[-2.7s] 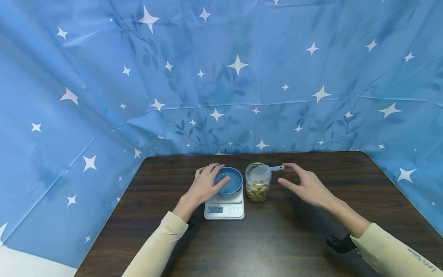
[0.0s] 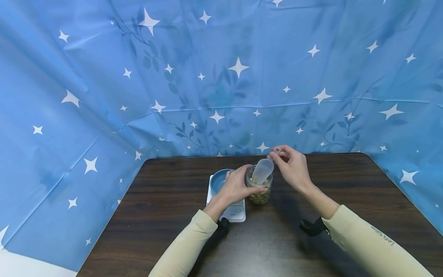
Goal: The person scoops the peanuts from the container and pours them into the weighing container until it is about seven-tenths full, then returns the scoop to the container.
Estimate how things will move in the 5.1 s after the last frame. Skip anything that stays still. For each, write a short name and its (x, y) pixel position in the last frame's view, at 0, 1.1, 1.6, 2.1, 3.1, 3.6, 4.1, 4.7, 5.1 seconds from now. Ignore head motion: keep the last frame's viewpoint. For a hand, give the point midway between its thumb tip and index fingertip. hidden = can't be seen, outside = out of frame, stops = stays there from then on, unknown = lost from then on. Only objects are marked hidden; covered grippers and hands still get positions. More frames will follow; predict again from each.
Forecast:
right hand: (274, 153) (261, 156) (260, 158) (259, 159) (270, 153) (276, 149) (275, 152) (280, 148) (283, 148)

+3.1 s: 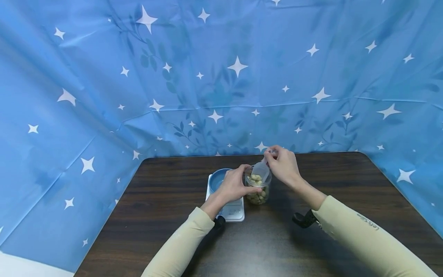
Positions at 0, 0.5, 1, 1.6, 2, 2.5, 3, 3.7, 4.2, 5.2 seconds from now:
translucent plastic scoop: (260, 171) (261, 167) (261, 169) (263, 165) (265, 165) (267, 163) (266, 162) (261, 159) (251, 158) (238, 163)
left hand: (260, 178) (260, 177) (260, 177) (260, 177) (260, 178) (260, 177) (258, 177) (232, 177) (225, 181) (226, 182)
right hand: (269, 153) (275, 149) (274, 152) (279, 148) (282, 147) (287, 147) (287, 147) (282, 144) (271, 144) (251, 143)

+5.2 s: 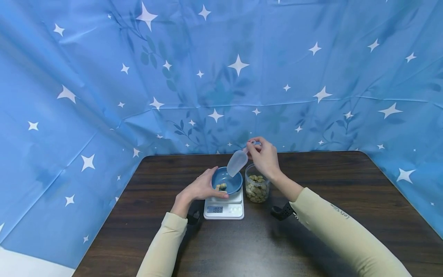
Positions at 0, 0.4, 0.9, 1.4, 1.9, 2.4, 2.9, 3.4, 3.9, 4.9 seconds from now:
translucent plastic scoop: (238, 162) (244, 158) (256, 159) (260, 164) (259, 168) (258, 168) (259, 171) stops
left hand: (226, 181) (226, 180) (239, 175) (252, 177) (259, 176) stops
right hand: (251, 142) (257, 138) (268, 138) (267, 147) (261, 153) (260, 154) (261, 154) (263, 153) (268, 150) (266, 153)

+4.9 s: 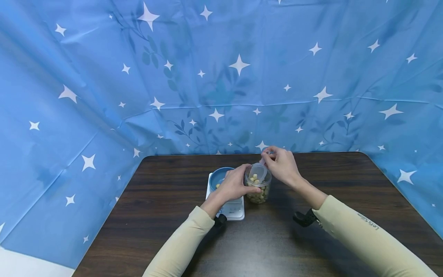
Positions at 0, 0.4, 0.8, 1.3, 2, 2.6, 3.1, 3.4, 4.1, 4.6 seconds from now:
translucent plastic scoop: (258, 172) (257, 171) (259, 169) (258, 169) (259, 168) (264, 164) (266, 162) (267, 160) (257, 158) (248, 159)
left hand: (260, 177) (260, 178) (259, 177) (260, 177) (259, 177) (259, 177) (259, 177) (258, 178) (234, 176) (226, 182)
right hand: (266, 154) (268, 151) (271, 148) (273, 150) (277, 150) (284, 149) (289, 148) (289, 148) (280, 144) (268, 145)

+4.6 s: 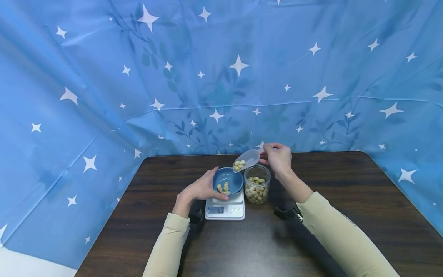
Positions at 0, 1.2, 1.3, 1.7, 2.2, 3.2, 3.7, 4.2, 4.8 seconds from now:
translucent plastic scoop: (248, 159) (247, 159) (250, 159) (257, 160) (259, 165) (256, 172) (255, 174) (255, 174) (258, 171)
left hand: (226, 182) (226, 182) (226, 182) (229, 178) (245, 176) (258, 177) stops
right hand: (268, 145) (263, 139) (265, 138) (272, 139) (266, 149) (256, 163) (256, 163) (257, 157) (264, 150)

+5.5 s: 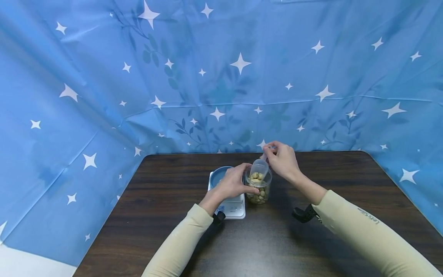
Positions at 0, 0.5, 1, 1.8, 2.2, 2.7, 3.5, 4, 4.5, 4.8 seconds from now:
translucent plastic scoop: (259, 170) (258, 171) (259, 169) (263, 165) (267, 163) (268, 161) (262, 158) (252, 158) (245, 162) (243, 162)
left hand: (260, 178) (260, 178) (260, 178) (260, 178) (261, 179) (262, 178) (237, 178) (227, 180) stops
right hand: (268, 148) (269, 150) (275, 148) (284, 147) (289, 147) (290, 146) (284, 144) (272, 143) (265, 144) (259, 143)

